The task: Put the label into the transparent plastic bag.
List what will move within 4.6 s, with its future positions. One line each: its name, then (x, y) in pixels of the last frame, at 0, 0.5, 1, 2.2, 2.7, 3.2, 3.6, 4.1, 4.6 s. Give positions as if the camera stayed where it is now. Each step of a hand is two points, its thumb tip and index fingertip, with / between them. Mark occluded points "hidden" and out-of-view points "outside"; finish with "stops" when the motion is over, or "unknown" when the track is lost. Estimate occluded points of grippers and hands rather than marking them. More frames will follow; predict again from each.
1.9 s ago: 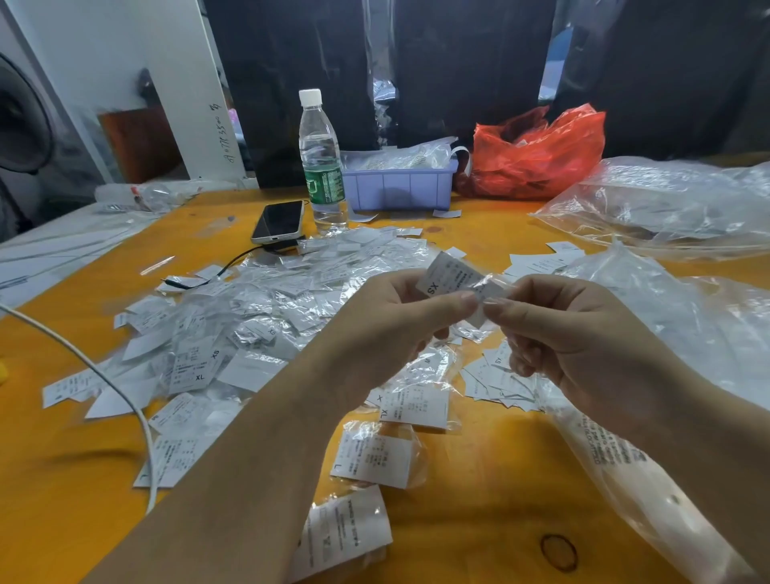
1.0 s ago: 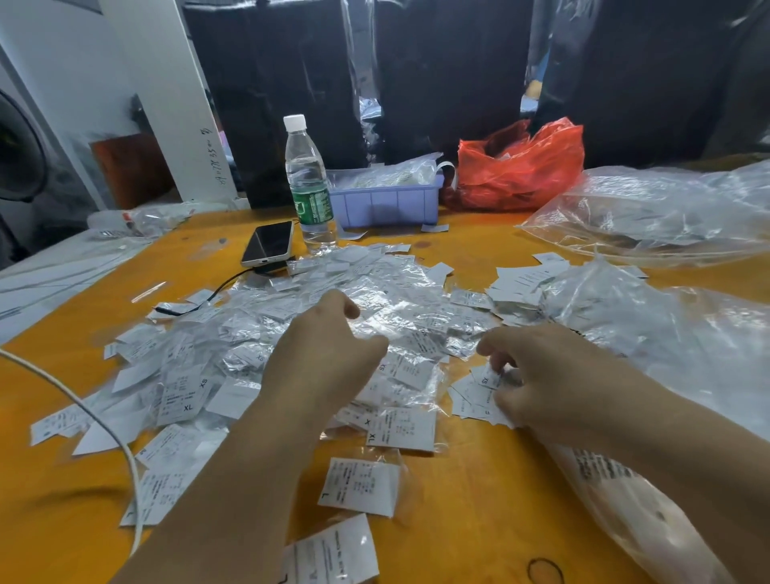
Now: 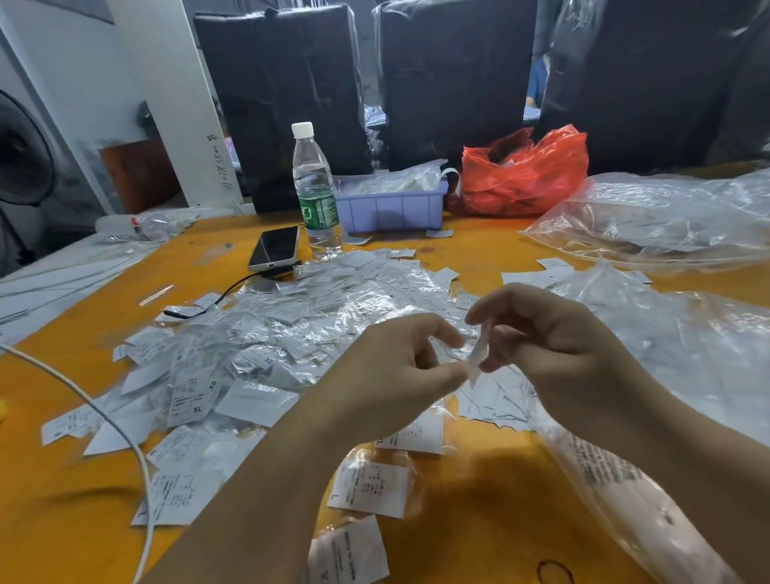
white XS size label: (479, 352) (483, 349) (456, 369) (483, 395) (484, 401) (489, 405) (487, 393) (447, 358) (431, 365)
small clear plastic bag: hidden hidden hidden hidden hidden hidden hidden (466, 300) (457, 324)
large clear bag with printed warning text: (664, 391) (664, 391) (664, 391) (745, 437) (745, 440) (747, 437) (635, 370) stops
left hand: (467, 364)/(466, 347) (473, 350)/(463, 336) (456, 336)/(461, 323) (461, 368)/(486, 358) (471, 367)/(490, 363) (474, 370)/(495, 368) (471, 363)/(490, 349) (430, 326)/(450, 303) (415, 320)/(440, 318)
right hand: (497, 331)/(467, 327) (510, 346)/(499, 352) (484, 353)/(455, 364) (621, 440)/(601, 419) (620, 425)/(615, 429) (617, 399)/(595, 404) (614, 361)/(625, 373) (478, 281)/(460, 282) (457, 331)/(476, 331)

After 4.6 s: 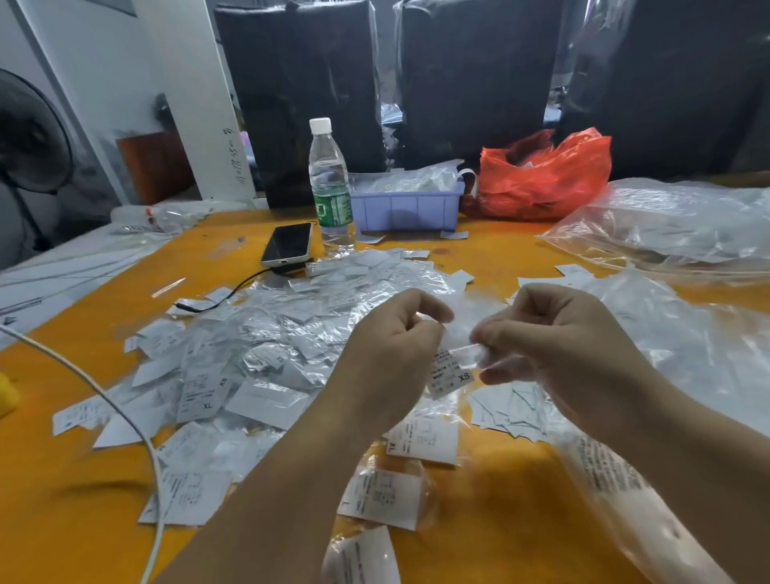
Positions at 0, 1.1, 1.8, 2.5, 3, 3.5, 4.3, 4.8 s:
white XS size label: (449, 372) (468, 370) (421, 308) (434, 310) (443, 316) (439, 309) (444, 324) (431, 315)
small clear plastic bag: (476, 331) (489, 331) (501, 388) (494, 392) (485, 388) (478, 385) (475, 336) (482, 332)
left hand: (433, 325)/(460, 323) (443, 343)/(482, 356) (433, 305)/(427, 275) (445, 310)/(439, 274) (452, 316)/(446, 279) (446, 308)/(437, 272) (462, 325)/(454, 290) (441, 314)/(444, 278)
right hand: (476, 338)/(496, 338) (478, 332)/(494, 331) (476, 383)/(466, 405) (478, 381)/(470, 406) unknown

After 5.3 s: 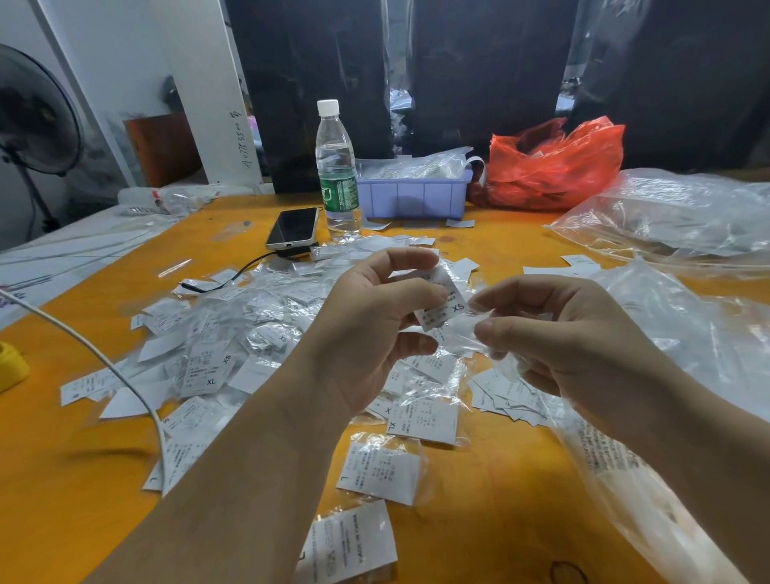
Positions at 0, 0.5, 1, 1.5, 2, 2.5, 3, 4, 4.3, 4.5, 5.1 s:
white XS size label: (436, 297) (450, 306) (473, 278) (483, 275) (500, 272) (500, 279) (487, 292) (469, 300) (478, 288) (467, 295) (451, 299)
small clear plastic bag: (474, 330) (471, 336) (487, 324) (480, 326) (482, 329) (476, 325) (470, 316) (462, 304) (467, 291) (461, 296) (454, 300)
left hand: (446, 294)/(448, 259) (462, 306)/(455, 271) (488, 323)/(464, 268) (462, 309)/(462, 293) (471, 311)/(476, 324) (463, 304)/(463, 304) (469, 313)/(468, 302) (467, 313)/(456, 280) (471, 307)/(448, 273) (474, 308)/(453, 279) (480, 322)/(463, 281)
right hand: (461, 343)/(462, 316) (464, 323)/(462, 333) (492, 289)/(474, 303) (486, 312)/(490, 323) (486, 299)/(491, 312) (492, 311)/(489, 311) (494, 290)/(502, 312) (488, 300)/(488, 307) (504, 288)/(500, 295) (491, 296)/(489, 299) (481, 307)/(486, 310)

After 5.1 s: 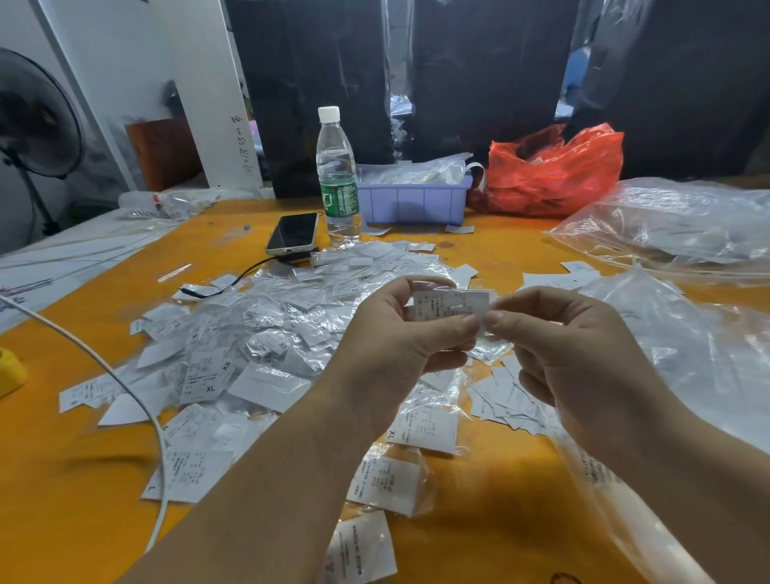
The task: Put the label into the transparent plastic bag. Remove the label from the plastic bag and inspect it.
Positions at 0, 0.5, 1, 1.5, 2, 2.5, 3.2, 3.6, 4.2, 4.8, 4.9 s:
white XS size label: (451, 308) (451, 313) (457, 338) (434, 331) hidden hidden hidden hidden hidden hidden hidden
small clear plastic bag: (455, 309) (457, 314) (466, 338) (446, 333) hidden hidden hidden hidden hidden hidden hidden
white printed garment label: hidden hidden hidden hidden hidden hidden (466, 320) (465, 340) stops
small clear plastic bag: hidden hidden hidden hidden hidden hidden (537, 353) (504, 349) (481, 310) stops
left hand: (480, 332)/(463, 290) (447, 298)/(450, 301) (458, 311)/(457, 313) (438, 316)/(430, 297) (434, 340)/(424, 309) (477, 347)/(471, 334) (451, 315)/(455, 321) (451, 322)/(481, 316) (467, 320)/(475, 338) (490, 301)/(479, 338) (469, 300)/(475, 329)
right hand: (482, 316)/(486, 320) (476, 324)/(492, 339) (481, 297)/(478, 361) (472, 345)/(469, 356) (509, 404)/(498, 378) (486, 348)/(475, 356) (517, 315)/(487, 298) (524, 322)/(481, 290) (498, 331)/(487, 315) (492, 309)/(487, 320) (487, 318)/(483, 326)

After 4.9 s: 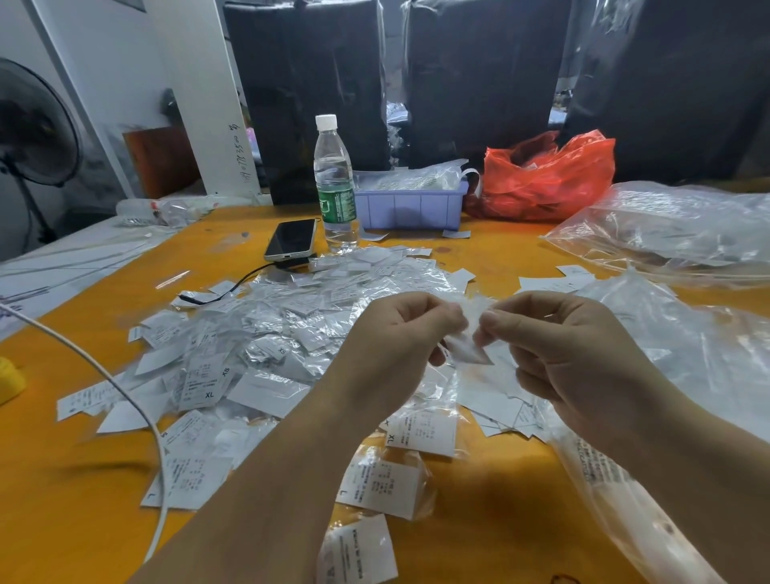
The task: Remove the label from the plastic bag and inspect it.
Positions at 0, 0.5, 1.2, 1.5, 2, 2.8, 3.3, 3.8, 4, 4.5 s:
white printed garment label: (464, 347) (449, 316) (424, 325) (461, 332) (470, 360) (481, 376) (482, 374) (467, 342) (459, 327) (444, 335)
small clear plastic bag: (479, 319) (485, 319) (502, 302) (514, 295) (533, 281) (525, 284) (521, 286) (508, 283) (504, 204) hidden
left hand: (466, 304)/(472, 332) (443, 317)/(450, 296) (420, 338)/(452, 319) (437, 307)/(467, 328) (479, 349)/(480, 311) (499, 352)/(504, 366) (506, 352)/(505, 367) (469, 328)/(476, 339) (454, 316)/(459, 326) (445, 323)/(449, 337)
right hand: (484, 322)/(481, 330) (486, 314)/(488, 327) (493, 313)/(474, 309) (505, 296)/(491, 303) (524, 274)/(527, 291) (516, 282)/(520, 304) (508, 282)/(520, 309) (491, 309)/(493, 299) (484, 323)/(482, 293) (475, 330)/(472, 334)

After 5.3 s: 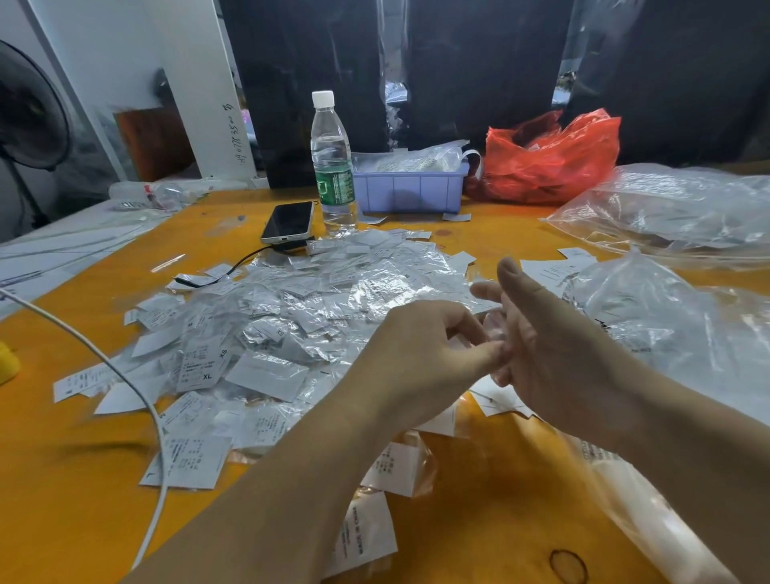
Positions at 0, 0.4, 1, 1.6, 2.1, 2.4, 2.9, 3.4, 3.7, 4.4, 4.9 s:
white printed garment label: (447, 333) (449, 342) hidden hidden hidden hidden (457, 325) (466, 335) (420, 299) (434, 337) (442, 338)
small clear plastic bag: (496, 331) (474, 324) (475, 294) (467, 306) (485, 289) (487, 297) (519, 266) (511, 268) (505, 282) (473, 350) (484, 303)
left hand: (514, 341)/(494, 350) (464, 306)/(469, 328) (486, 304)/(474, 311) (458, 315)/(461, 337) (472, 314)/(478, 327) (460, 311)/(463, 330) (465, 313)/(477, 307) (476, 312)/(482, 332) (423, 279)/(433, 293) (469, 296)/(469, 312) (466, 296)/(467, 301)
right hand: (501, 267)/(450, 280) (469, 332)/(465, 330) (469, 323)/(487, 330) (472, 337)/(453, 326) (480, 307)/(492, 319) (468, 339)/(470, 346) (498, 295)/(487, 301) (484, 300)/(506, 316) (479, 320)/(517, 326) (494, 384)/(521, 386) (500, 283)/(509, 293)

